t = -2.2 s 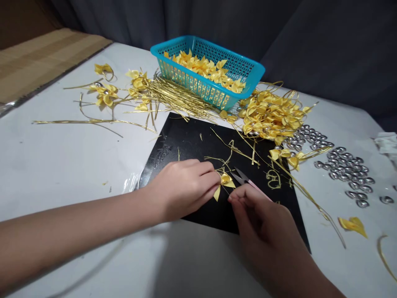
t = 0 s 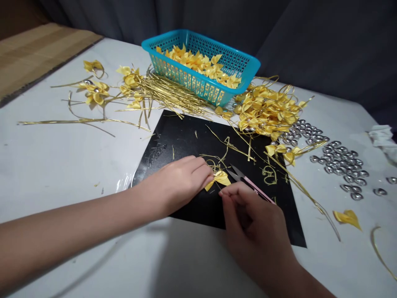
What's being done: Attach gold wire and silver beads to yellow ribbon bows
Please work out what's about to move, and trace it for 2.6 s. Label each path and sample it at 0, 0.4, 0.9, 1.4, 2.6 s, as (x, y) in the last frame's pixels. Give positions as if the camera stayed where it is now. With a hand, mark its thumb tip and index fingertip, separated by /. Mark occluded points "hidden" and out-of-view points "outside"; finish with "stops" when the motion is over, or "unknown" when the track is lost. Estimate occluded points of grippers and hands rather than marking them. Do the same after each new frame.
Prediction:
yellow ribbon bow with silver bead: (218, 179) (224, 175) (230, 180) (231, 180) (229, 190)
thin gold wire strand: (219, 187) (221, 186) (224, 185) (224, 182) (246, 214)
left hand: (211, 178)/(206, 182) (216, 178)/(212, 180) (216, 187)/(216, 192) (215, 185)/(219, 185) (215, 190)/(209, 200)
right hand: (226, 197)/(221, 207) (226, 196)/(222, 204) (226, 199)/(223, 201) (227, 196)/(225, 206) (245, 185)/(248, 174)

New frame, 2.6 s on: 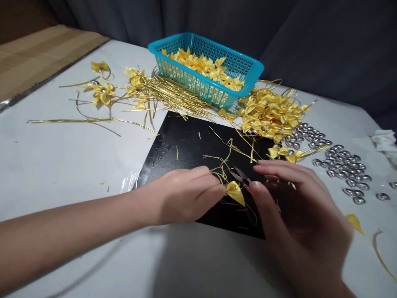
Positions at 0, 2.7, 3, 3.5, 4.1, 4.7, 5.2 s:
yellow ribbon bow with silver bead: (233, 191) (234, 199) (227, 198) (218, 169) (221, 157) (224, 170) (230, 165)
thin gold wire strand: (249, 214) (243, 223) (232, 222) (235, 207) (240, 189) (241, 203) (241, 203)
left hand: (219, 191)/(212, 200) (218, 195)/(215, 201) (213, 194)/(217, 202) (216, 175)/(220, 165) (221, 162)/(216, 158) (227, 179)/(216, 170) (226, 159)/(218, 167)
right hand: (249, 186)/(251, 176) (271, 192)/(265, 204) (244, 193)/(238, 209) unknown

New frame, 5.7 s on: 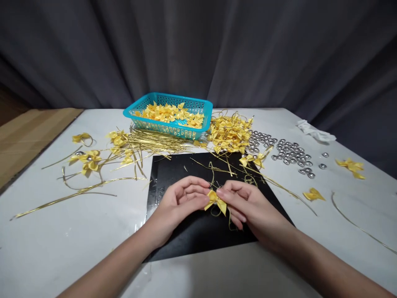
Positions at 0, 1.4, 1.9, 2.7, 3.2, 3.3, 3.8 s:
thin gold wire strand: (227, 219) (228, 219) (221, 213) (217, 209) stops
left hand: (213, 198)/(209, 189) (211, 191)/(206, 201) (215, 193)/(208, 197) (211, 187)/(207, 200) (214, 196)/(211, 195) (214, 197)/(210, 195) (214, 196)/(205, 192)
right hand: (213, 188)/(224, 204) (249, 169)/(246, 165) (235, 184)/(231, 185) (220, 188)/(220, 196) (221, 186)/(219, 193) (223, 186)/(222, 189) (223, 193)/(221, 200)

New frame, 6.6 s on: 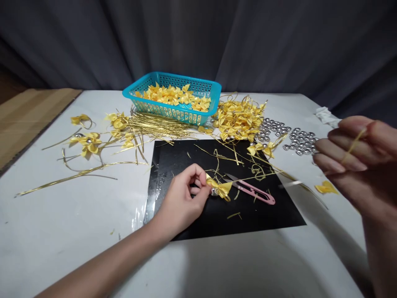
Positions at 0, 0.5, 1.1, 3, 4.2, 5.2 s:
yellow ribbon bow with silver bead: (218, 188) (219, 200) (223, 214) (227, 227) (228, 250) (218, 241)
thin gold wire strand: (273, 173) (237, 192) (235, 194) (221, 170) (226, 213) (223, 218)
left hand: (214, 187)/(202, 186) (208, 193)/(225, 194) (226, 195)/(220, 212) (241, 222)/(231, 182) (244, 260)/(239, 183) (228, 254)/(245, 183)
right hand: (340, 131)/(340, 157) (253, 192)/(250, 192) (245, 189)/(252, 193) unknown

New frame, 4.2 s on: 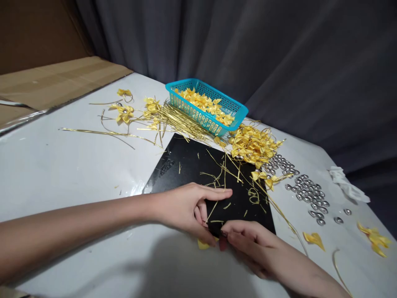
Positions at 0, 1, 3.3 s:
yellow ribbon bow with silver bead: (205, 240) (199, 228) hidden
left hand: (216, 251)/(235, 193) (204, 243)/(240, 193) unknown
right hand: (221, 226)/(226, 251) (214, 227)/(221, 251) (163, 154)/(171, 163)

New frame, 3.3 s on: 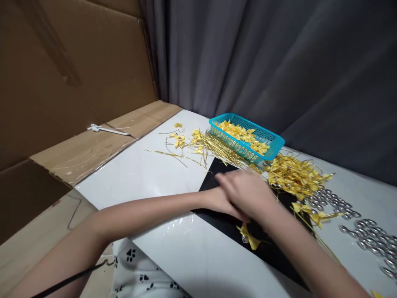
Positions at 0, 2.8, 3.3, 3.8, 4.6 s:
yellow ribbon bow with silver bead: hidden (237, 225) (200, 135) stops
pink thread snips: hidden (287, 235) (292, 224) stops
right hand: (221, 177)/(221, 184) (317, 241)/(297, 231) unknown

